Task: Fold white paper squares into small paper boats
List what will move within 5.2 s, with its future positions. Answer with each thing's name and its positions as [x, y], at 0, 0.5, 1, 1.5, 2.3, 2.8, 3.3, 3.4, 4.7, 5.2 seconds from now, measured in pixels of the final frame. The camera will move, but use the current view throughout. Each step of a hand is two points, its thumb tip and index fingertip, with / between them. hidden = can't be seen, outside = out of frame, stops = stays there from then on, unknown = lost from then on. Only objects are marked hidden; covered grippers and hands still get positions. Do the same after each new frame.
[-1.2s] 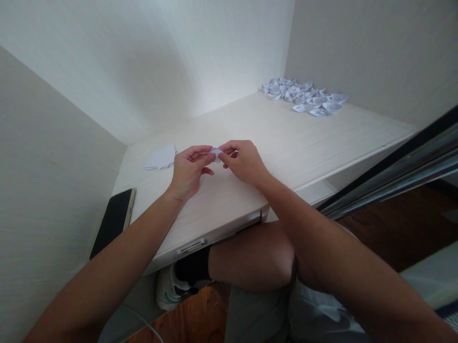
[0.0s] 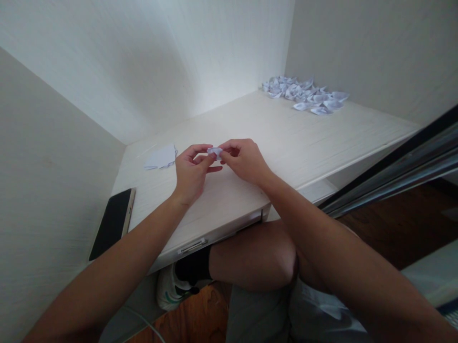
small white paper boat: [215, 152] [211, 148] [224, 154] [226, 155] [220, 157] [227, 162] [226, 165] [225, 163] [219, 157] [216, 156]
left hand: [220, 153]/[211, 148] [216, 151]/[207, 145] [225, 162]/[219, 151] [228, 160]/[222, 159] [221, 161]/[220, 160] [225, 164]/[223, 166] [221, 163]/[218, 167] [221, 161]/[219, 164] [214, 153]/[215, 158] [212, 151]/[208, 159]
right hand: [219, 153]/[214, 154] [217, 152]/[211, 144] [232, 156]/[232, 155] [230, 156]/[229, 155] [235, 155]/[224, 158] [230, 162]/[226, 161] [230, 163]/[233, 158] [230, 162]/[235, 156] [227, 156]/[230, 150] [221, 155]/[226, 150]

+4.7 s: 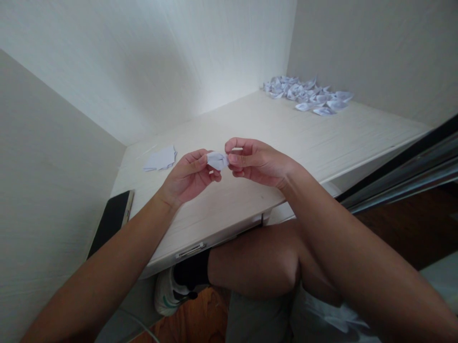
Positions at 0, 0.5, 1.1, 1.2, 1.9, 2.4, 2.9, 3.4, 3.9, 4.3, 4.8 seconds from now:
small white paper boat: [218, 160] [214, 158] [219, 150] [220, 151] [216, 146] [217, 144] [216, 157] [217, 161] [220, 153] [223, 173] [222, 157]
left hand: [212, 156]/[213, 161] [210, 154]/[206, 162] [221, 154]/[216, 142] [221, 154]/[218, 144] [218, 152]/[212, 142] [220, 153]/[213, 144] [215, 150]/[214, 155] [216, 153]/[214, 156] [213, 147]/[217, 151] [217, 166]/[217, 175] [216, 154]/[220, 161]
right hand: [225, 159]/[229, 153] [219, 159]/[225, 152] [222, 146]/[220, 139] [220, 148]/[218, 143] [219, 147]/[222, 139] [217, 146]/[222, 136] [212, 156]/[214, 142] [213, 157]/[213, 143] [223, 149]/[227, 149] [227, 167]/[227, 168] [225, 166]/[219, 155]

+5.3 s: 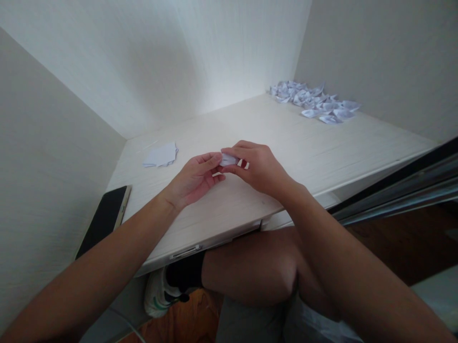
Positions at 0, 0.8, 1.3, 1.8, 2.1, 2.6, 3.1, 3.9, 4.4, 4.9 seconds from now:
small white paper boat: [228, 159] [230, 157] [229, 159] [228, 156] [224, 155] [221, 155] [218, 154] [221, 154] stops
left hand: [226, 154]/[227, 158] [229, 159]/[228, 158] [227, 158]/[225, 160] [230, 161]/[228, 151] [229, 155]/[228, 156] [224, 154]/[221, 150] [221, 157]/[216, 149] [224, 155]/[219, 152] [224, 154]/[217, 153] [224, 155]/[221, 151]
right hand: [223, 167]/[216, 160] [225, 163]/[220, 155] [224, 164]/[220, 155] [222, 157]/[225, 164] [223, 152]/[231, 171] [212, 157]/[221, 161] [215, 154]/[220, 158] [218, 155]/[224, 155] stops

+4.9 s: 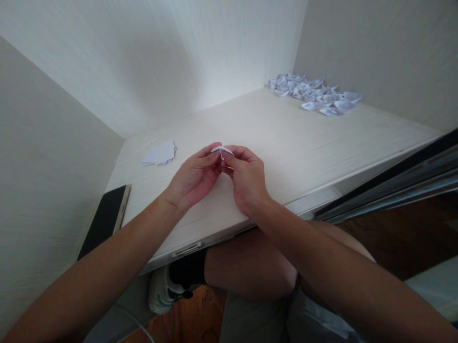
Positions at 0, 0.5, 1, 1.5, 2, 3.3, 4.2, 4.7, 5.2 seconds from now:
small white paper boat: [222, 151] [223, 151] [235, 155] [236, 171] [234, 190] [225, 187] [230, 174] [231, 164] [227, 162]
left hand: [223, 151]/[220, 146] [226, 149]/[222, 144] [228, 166]/[229, 160] [232, 174]/[229, 176] [232, 195]/[224, 194] [227, 192]/[216, 197] [223, 180]/[220, 182] [221, 166]/[222, 172] [219, 163]/[221, 169]
right hand: [220, 150]/[225, 151] [222, 148]/[224, 149] [235, 151]/[240, 150] [235, 171]/[244, 172] [238, 187]/[249, 191] [224, 190]/[221, 181] [238, 175]/[232, 178] [241, 165]/[232, 168] [241, 161]/[233, 166]

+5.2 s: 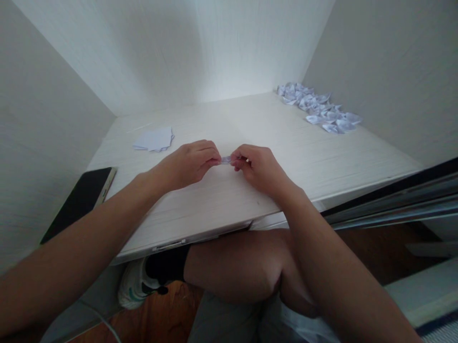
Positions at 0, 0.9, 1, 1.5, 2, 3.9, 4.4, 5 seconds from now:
small white paper boat: [226, 160] [229, 163] [229, 162] [227, 155] [227, 153] hidden [306, 106] [302, 104]
left hand: [218, 160]/[218, 167] [228, 166]/[223, 165] [229, 165]/[224, 164] [228, 159]/[225, 157] [224, 157]/[221, 154] [225, 164]/[229, 165] stops
right hand: [240, 162]/[231, 166] [235, 162]/[234, 165] [234, 161]/[233, 164] [234, 156]/[229, 160] [233, 155]/[228, 158] unknown

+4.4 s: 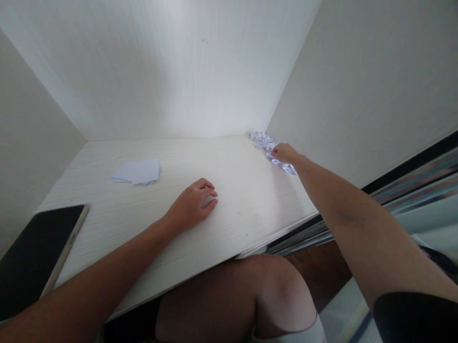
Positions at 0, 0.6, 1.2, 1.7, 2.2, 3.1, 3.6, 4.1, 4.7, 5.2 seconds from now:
white paper square: [138, 171] [138, 171] [138, 171] [128, 171] [162, 152] [218, 179] [209, 173] [205, 165] [209, 179] [208, 179]
left hand: [215, 198]/[217, 198] [215, 199]/[218, 199] [221, 207]/[226, 196] [222, 207]/[222, 205] [219, 201]/[220, 197] [207, 193]/[219, 180] [205, 184]/[210, 174] unknown
right hand: [269, 156]/[272, 152] [269, 149]/[271, 150] [148, 184]/[135, 162] [139, 182]/[144, 175] [161, 140]/[160, 142] [212, 165]/[211, 160] [220, 158]/[219, 153] [213, 168]/[218, 174] [210, 172]/[212, 173] [209, 175]/[210, 166]

